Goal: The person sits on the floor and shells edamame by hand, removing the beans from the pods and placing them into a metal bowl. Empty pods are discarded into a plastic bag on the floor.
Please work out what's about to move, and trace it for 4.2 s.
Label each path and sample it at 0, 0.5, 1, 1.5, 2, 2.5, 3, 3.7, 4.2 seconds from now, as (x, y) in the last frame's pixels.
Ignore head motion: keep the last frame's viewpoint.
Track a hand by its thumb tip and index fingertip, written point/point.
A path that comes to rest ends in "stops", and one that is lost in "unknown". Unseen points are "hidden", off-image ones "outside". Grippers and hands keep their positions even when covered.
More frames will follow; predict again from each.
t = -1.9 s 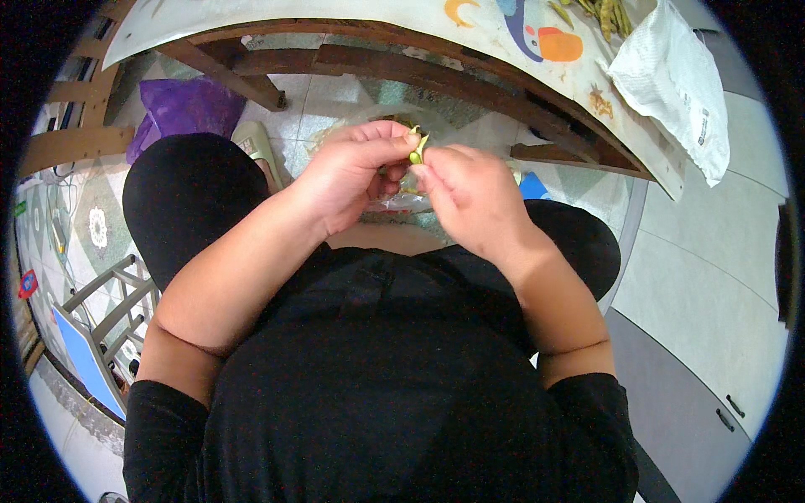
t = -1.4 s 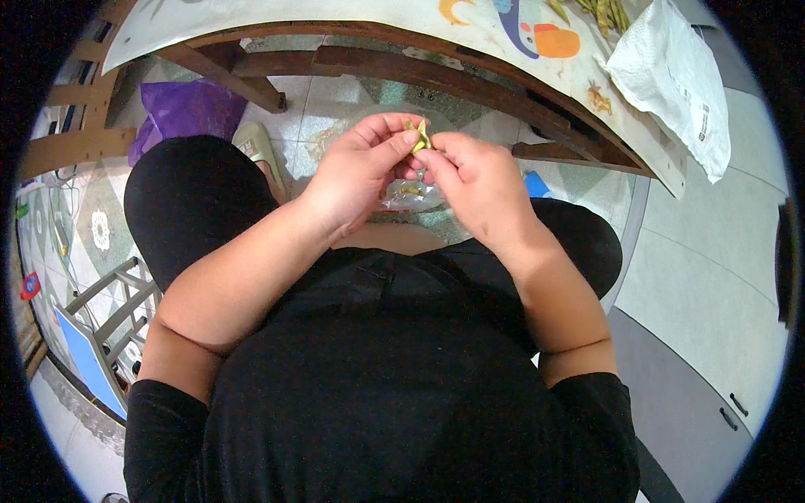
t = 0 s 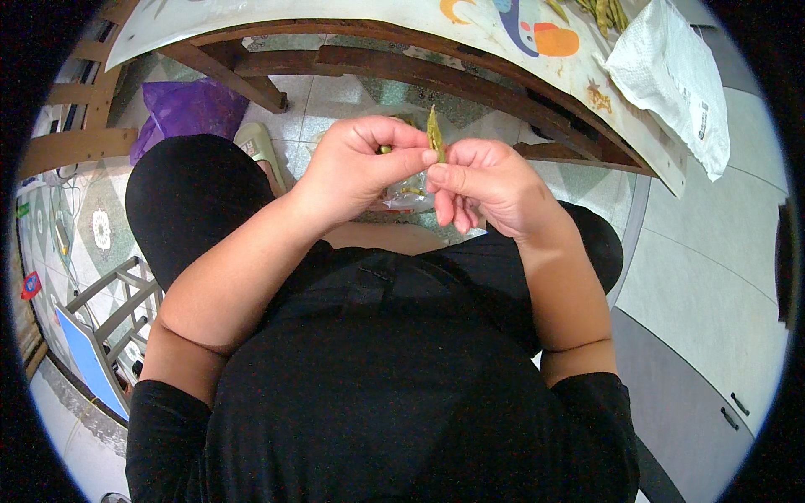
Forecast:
green edamame pod: hidden hidden hidden hidden hidden hidden hidden (424, 117) (433, 139)
handful of shelled edamame beans: (385, 150) (384, 153) hidden hidden hidden (387, 155) hidden hidden (380, 129)
left hand: (429, 157)/(428, 154) (420, 163)/(420, 159) (412, 145)/(419, 143) (417, 139)/(423, 148) (409, 136)/(421, 133) (401, 112)/(406, 129) (407, 107)/(407, 133) (413, 137)/(417, 108) (421, 121)/(436, 118)
right hand: (434, 172)/(434, 189) (424, 178)/(430, 205) (440, 159)/(423, 189) (425, 162)/(424, 188) (436, 147)/(448, 164) (447, 100)/(458, 99) outside (445, 126)/(429, 124) (446, 143)/(434, 147)

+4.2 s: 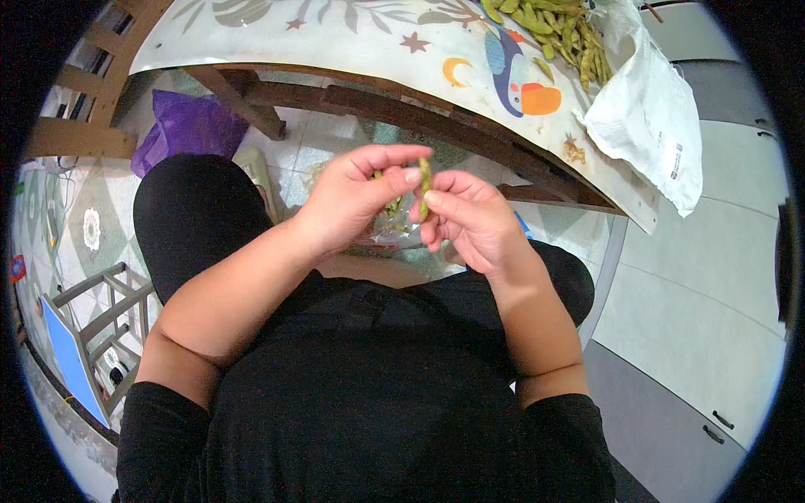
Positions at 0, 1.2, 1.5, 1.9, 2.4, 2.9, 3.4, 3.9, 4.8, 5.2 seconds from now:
green edamame pod: (424, 187) (417, 196) (414, 186) (420, 202) (425, 201) (407, 187) (417, 183) (407, 167) (399, 180) (405, 177)
handful of shelled edamame beans: (379, 175) hidden hidden (372, 184) (371, 178) (373, 179) (374, 180) (376, 181) (385, 194) (389, 199)
left hand: (415, 171)/(428, 167) (408, 183)/(418, 176) (408, 190)/(415, 183) (403, 185)/(417, 184) (411, 178)/(414, 175) (405, 175)/(411, 180) (410, 176)/(415, 173) (407, 178)/(407, 181) (401, 183)/(411, 172) (402, 180)/(412, 170)
right hand: (435, 192)/(425, 194) (425, 192)/(415, 200) (413, 200)/(414, 196) (427, 187)/(419, 201) (433, 180)/(428, 191) (404, 193)/(410, 197) (426, 175)/(423, 178) (424, 176)/(422, 180) (411, 185)/(414, 179) (418, 179)/(421, 181)

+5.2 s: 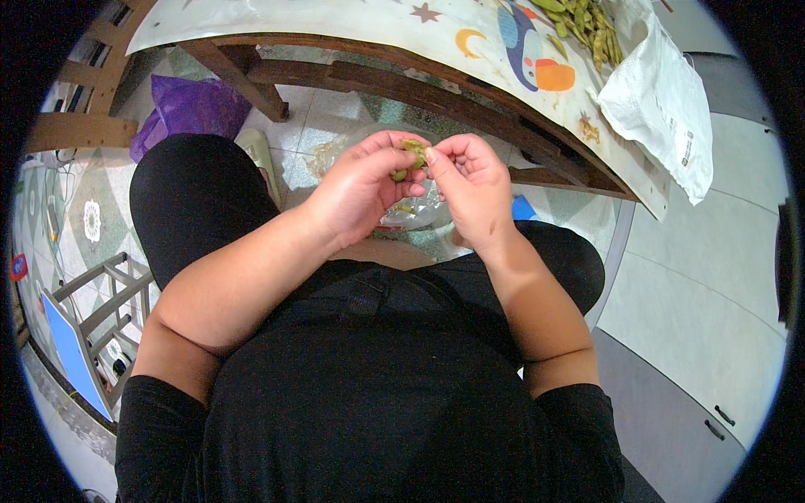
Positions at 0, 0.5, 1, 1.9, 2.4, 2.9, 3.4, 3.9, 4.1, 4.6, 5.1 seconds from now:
green edamame pod: hidden hidden hidden hidden hidden hidden outside (427, 18) (421, 134) (426, 142) (429, 149)
handful of shelled edamame beans: (399, 175) (392, 164) (385, 152) (397, 182) (406, 183) (348, 134) (381, 159) hidden hidden hidden hidden
left hand: (413, 154)/(423, 145) (412, 142)/(418, 139) (419, 150)/(414, 152) (415, 158)/(415, 156) (412, 157)/(427, 151) (345, 95)/(363, 103) (396, 125)/(408, 126) (390, 111)/(403, 119) (394, 113)/(413, 113) (418, 186)/(417, 177) (422, 149)/(422, 143)
right hand: (430, 154)/(432, 156) (431, 156)/(426, 168) (433, 162)/(421, 185) (431, 167)/(424, 182) (427, 167)/(435, 173) (446, 159)/(449, 157) outside (456, 39)/(449, 33) (445, 147)/(444, 139) (460, 186)/(459, 187) (437, 162)/(430, 167)

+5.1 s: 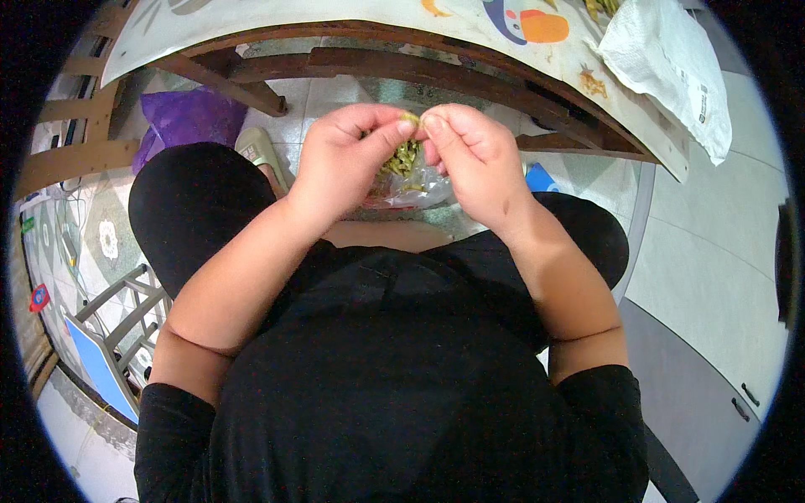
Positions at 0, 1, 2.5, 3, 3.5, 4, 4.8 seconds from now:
left hand: (406, 123)/(407, 117) (408, 119)/(420, 119) (377, 99)/(390, 104) (411, 129)/(410, 125) (417, 138)/(411, 122) (366, 105)/(372, 107) (367, 99)/(385, 91)
right hand: (424, 135)/(419, 141) (426, 129)/(417, 136) (427, 125)/(418, 131) (436, 118)/(433, 120) (439, 115)/(436, 124) (436, 116)/(435, 105) outside

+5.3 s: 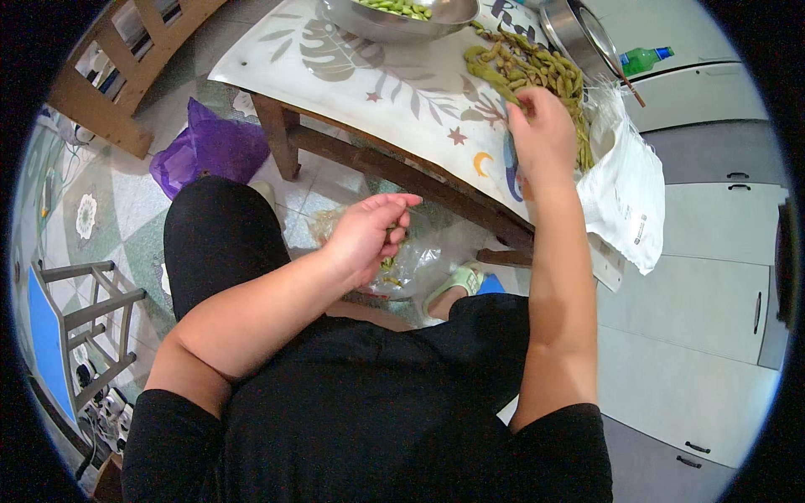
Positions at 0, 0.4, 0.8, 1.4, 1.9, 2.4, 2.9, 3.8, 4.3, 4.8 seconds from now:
large green edamame pod: (496, 83) (483, 220) (465, 239) (442, 247) (480, 233) (449, 249) (444, 263) (435, 249) (437, 228) (439, 222)
handful of shelled edamame beans: (399, 233) (400, 235) outside hidden hidden hidden hidden hidden hidden hidden
left hand: (402, 201)/(416, 203) (409, 198)/(425, 215) outside outside (463, 202)/(471, 182) (437, 234)/(438, 229) (431, 242)/(428, 239) (424, 226)/(428, 231) (425, 228)/(436, 223) (431, 228)/(430, 225)
right hand: (513, 106)/(520, 99) (484, 243)/(492, 223) (464, 257)/(470, 243) (442, 258)/(442, 244) (481, 233)/(471, 225) (448, 250)/(433, 251) (441, 253)/(433, 270) (431, 246)/(429, 254) (439, 231)/(434, 233) (441, 239)/(437, 242)

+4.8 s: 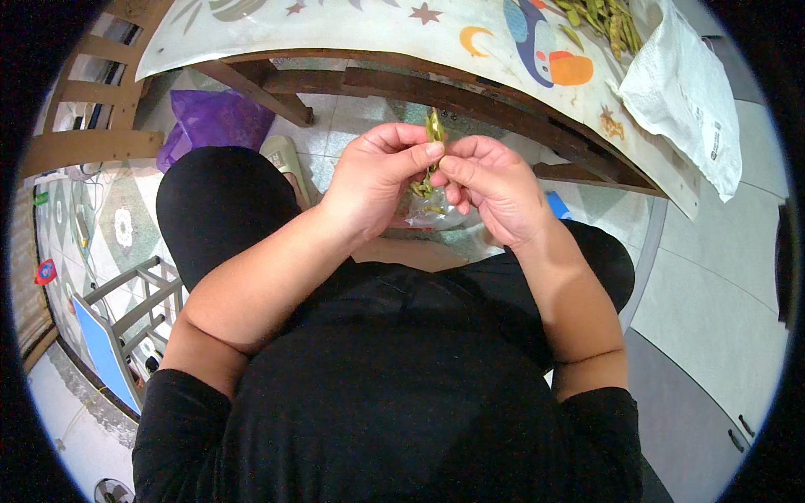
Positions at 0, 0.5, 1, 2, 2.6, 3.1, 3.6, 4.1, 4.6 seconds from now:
large green edamame pod: (435, 133) (434, 142) (438, 136) (429, 141) (420, 137) (429, 137) (458, 124) hidden hidden
few shelled edamame beans: (428, 173) (424, 180) (423, 178) hidden hidden (427, 182) (423, 171) (434, 181) (415, 155)
left hand: (432, 143)/(434, 140) (424, 144)/(437, 150) (426, 145)/(435, 143) (439, 153)/(441, 157) (424, 144)/(425, 151) (430, 155)/(434, 151) (426, 153)/(440, 138) (432, 167)/(452, 136) (411, 134)/(423, 123)
right hand: (447, 155)/(447, 160) (454, 156)/(451, 159) (454, 150)/(454, 151) (459, 143)/(454, 147) (438, 160)/(437, 180) (448, 158)/(455, 168) (462, 152)/(477, 169) (451, 178)/(441, 174) (469, 163)/(464, 163)

